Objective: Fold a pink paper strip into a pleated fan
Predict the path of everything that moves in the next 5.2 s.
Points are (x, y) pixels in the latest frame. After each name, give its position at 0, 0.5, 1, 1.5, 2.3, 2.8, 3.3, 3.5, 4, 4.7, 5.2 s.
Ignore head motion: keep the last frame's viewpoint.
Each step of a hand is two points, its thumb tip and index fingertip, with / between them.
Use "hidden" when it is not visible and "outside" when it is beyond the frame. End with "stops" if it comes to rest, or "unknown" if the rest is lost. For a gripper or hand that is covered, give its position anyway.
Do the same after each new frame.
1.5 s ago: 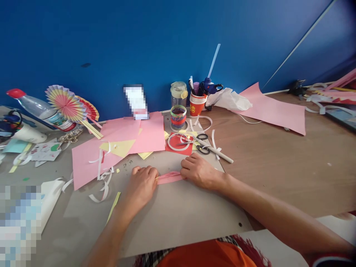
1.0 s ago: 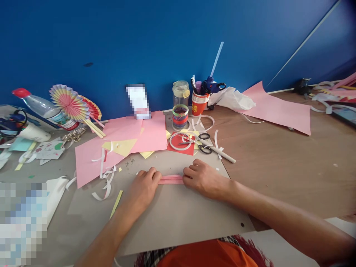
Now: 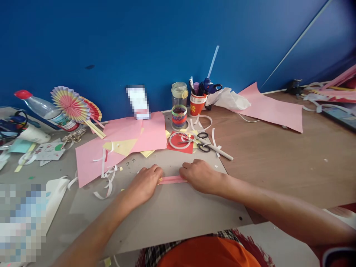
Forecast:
pleated pink paper: (172, 179) (173, 180) (169, 173) (171, 171) (155, 154) (162, 162) (160, 166) (161, 167) (161, 168) (161, 165) (161, 169)
left hand: (156, 177)/(160, 181) (158, 180)/(161, 183) (157, 176)/(160, 174) (157, 171)/(163, 172) (153, 151)/(153, 147) (156, 146)/(158, 147) (157, 148)/(157, 150) (158, 149)/(158, 150) (158, 149)/(159, 149) (157, 148)/(157, 149) (159, 150)/(160, 152)
right hand: (192, 177)/(187, 177) (192, 178)/(186, 176) (188, 169)/(187, 172) (180, 171)/(180, 169) (164, 162)/(163, 163) (157, 146)/(157, 146) (156, 149)/(159, 151) (156, 150)/(159, 153) (158, 149)/(160, 152) (161, 148)/(163, 150) (158, 151)/(160, 152)

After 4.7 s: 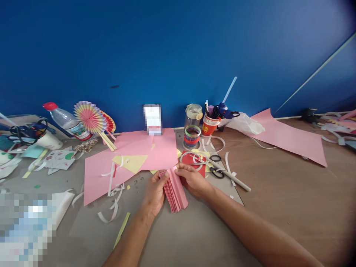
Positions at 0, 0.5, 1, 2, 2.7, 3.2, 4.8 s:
pleated pink paper: (175, 191) (174, 195) (175, 196) (175, 195) (173, 194) (162, 187) (161, 186)
left hand: (172, 172)/(171, 171) (172, 173)/(172, 174) (173, 174)/(172, 175) (172, 175)/(170, 175) (170, 172)/(168, 172) (156, 166)/(156, 171) unknown
right hand: (174, 171)/(176, 172) (171, 174)/(172, 174) (175, 174)/(174, 176) (175, 177)/(172, 179) (170, 175)/(173, 178) (170, 187)/(169, 190) (170, 198)/(174, 197)

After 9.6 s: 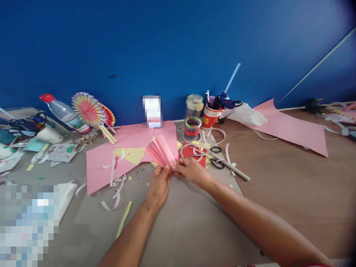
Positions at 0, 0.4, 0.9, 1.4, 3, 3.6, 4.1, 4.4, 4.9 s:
pleated pink paper: (163, 153) (164, 154) (164, 154) (166, 154) (174, 158) (179, 166) (177, 168) (166, 164) (162, 162)
right hand: (175, 167)/(177, 173) (175, 167)/(176, 172) (176, 166)/(178, 170) (174, 167)/(178, 173) (176, 165)/(176, 166) (176, 161)/(178, 164) (174, 164)/(176, 163) (172, 141)/(167, 134) (158, 129)/(152, 118)

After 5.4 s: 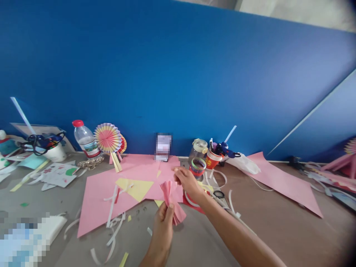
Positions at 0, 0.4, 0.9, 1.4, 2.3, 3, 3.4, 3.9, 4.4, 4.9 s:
pleated pink paper: (172, 202) (183, 209) (171, 203) (168, 201) (171, 203) (187, 212) (189, 215) (190, 216) (190, 224) (187, 223)
left hand: (174, 202)/(176, 212) (186, 209)/(188, 209) (175, 203)/(175, 211) (170, 201)/(172, 211) unknown
right hand: (176, 169)/(170, 169) (184, 203)/(180, 204) (180, 181)/(176, 173) unknown

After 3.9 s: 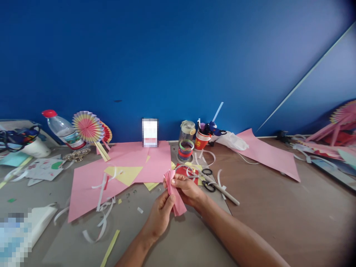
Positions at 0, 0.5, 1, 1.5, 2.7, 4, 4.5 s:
pleated pink paper: (175, 194) (174, 200) (171, 200) (174, 204) (173, 203) (174, 192) (163, 188)
left hand: (175, 194)/(180, 199) (173, 192)/(178, 189) (170, 190)/(176, 193) (173, 193)/(179, 198) (179, 195)/(179, 194) (183, 212)/(181, 189) (167, 186)/(170, 185)
right hand: (172, 182)/(169, 183) (169, 191)/(168, 187) (173, 188)/(164, 181) (172, 185)/(166, 181) (169, 179)/(169, 179) (171, 174)/(173, 175) (169, 178)/(166, 175)

